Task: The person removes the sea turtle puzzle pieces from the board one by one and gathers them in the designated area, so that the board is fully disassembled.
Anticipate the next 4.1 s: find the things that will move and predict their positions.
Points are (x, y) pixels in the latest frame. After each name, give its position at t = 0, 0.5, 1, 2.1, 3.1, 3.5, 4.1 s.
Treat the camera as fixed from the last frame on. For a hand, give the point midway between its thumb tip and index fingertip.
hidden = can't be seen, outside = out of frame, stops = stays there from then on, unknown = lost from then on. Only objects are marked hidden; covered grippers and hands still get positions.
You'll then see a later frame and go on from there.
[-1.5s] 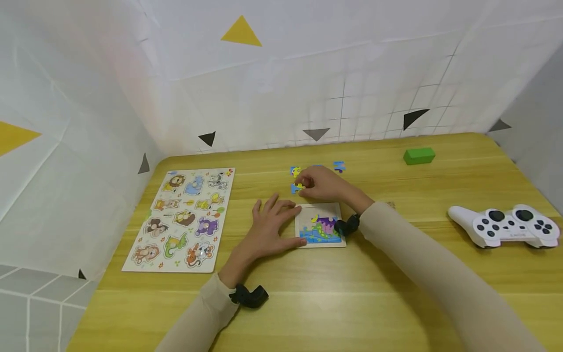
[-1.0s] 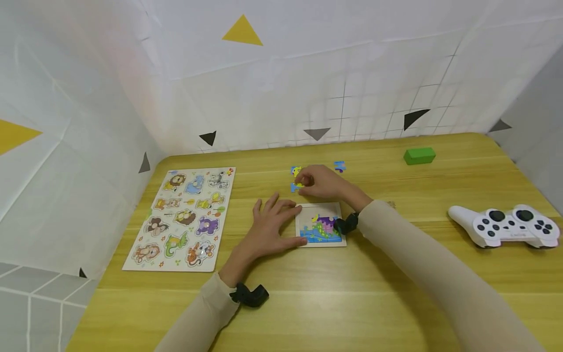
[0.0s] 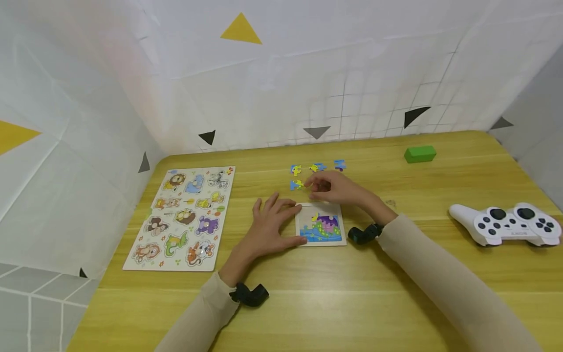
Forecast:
right hand: (313, 193) (324, 211) (325, 221) stops

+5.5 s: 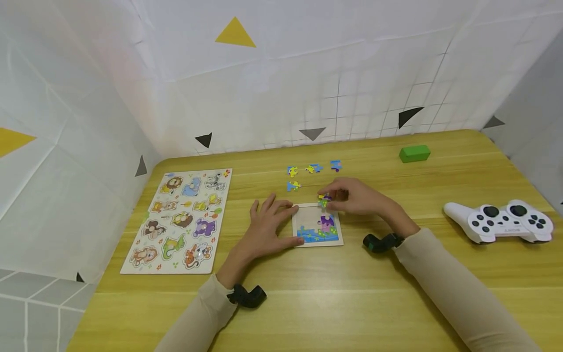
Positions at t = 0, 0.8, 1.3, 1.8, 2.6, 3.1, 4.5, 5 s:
green, yellow and purple puzzle piece: (323, 200) (318, 189) (316, 187) stops
right hand: (328, 201) (323, 189) (321, 185) (319, 184) (319, 184) (325, 188) (332, 225) (332, 224)

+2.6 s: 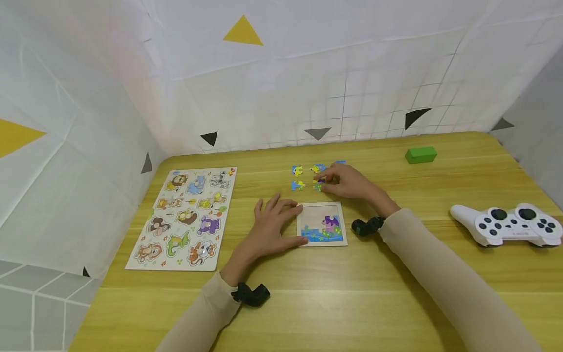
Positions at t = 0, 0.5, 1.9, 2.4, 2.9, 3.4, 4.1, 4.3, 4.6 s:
right hand: (324, 184) (330, 188) (337, 225) (337, 224) (336, 225) (335, 222) (338, 228) stops

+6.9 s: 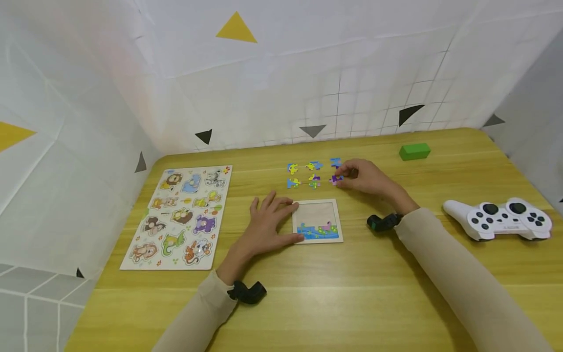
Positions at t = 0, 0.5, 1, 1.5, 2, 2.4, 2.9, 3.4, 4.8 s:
blue corner puzzle piece: (304, 232) (304, 232) (304, 232) (304, 232) (304, 232) (305, 242) stops
small square wooden puzzle board: (317, 221) (317, 221) (317, 221) (317, 221) (317, 221) (317, 221) (319, 232) stops
right hand: (343, 179) (343, 178) (343, 186) (323, 221) (311, 241) stops

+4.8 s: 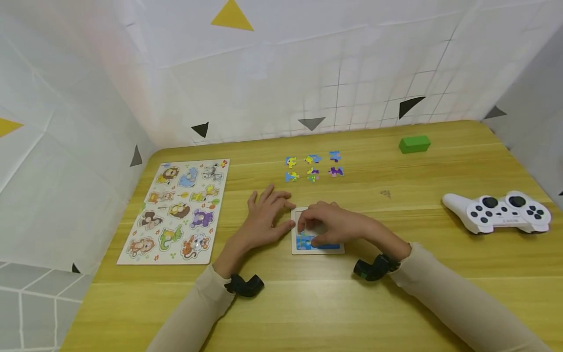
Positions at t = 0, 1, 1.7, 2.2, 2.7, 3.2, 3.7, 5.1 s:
blue corner puzzle piece: (304, 242) (306, 204) (295, 194) stops
right hand: (312, 240) (312, 201) (298, 193) (295, 196) (294, 191) (309, 216) (315, 240) (316, 242)

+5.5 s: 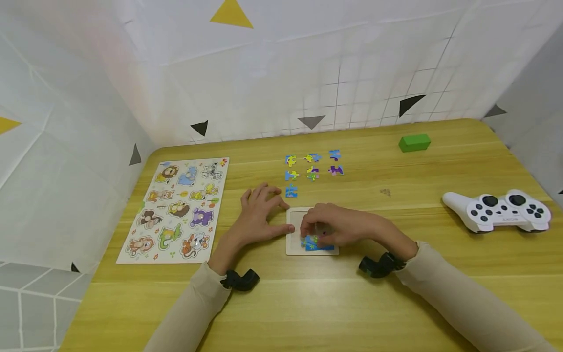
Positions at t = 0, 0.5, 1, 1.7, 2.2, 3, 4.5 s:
blue and green edge puzzle piece: (311, 242) (309, 243) (310, 226) (316, 195) stops
right hand: (316, 241) (314, 241) (315, 224) (323, 193) (321, 190) (318, 192) (330, 243)

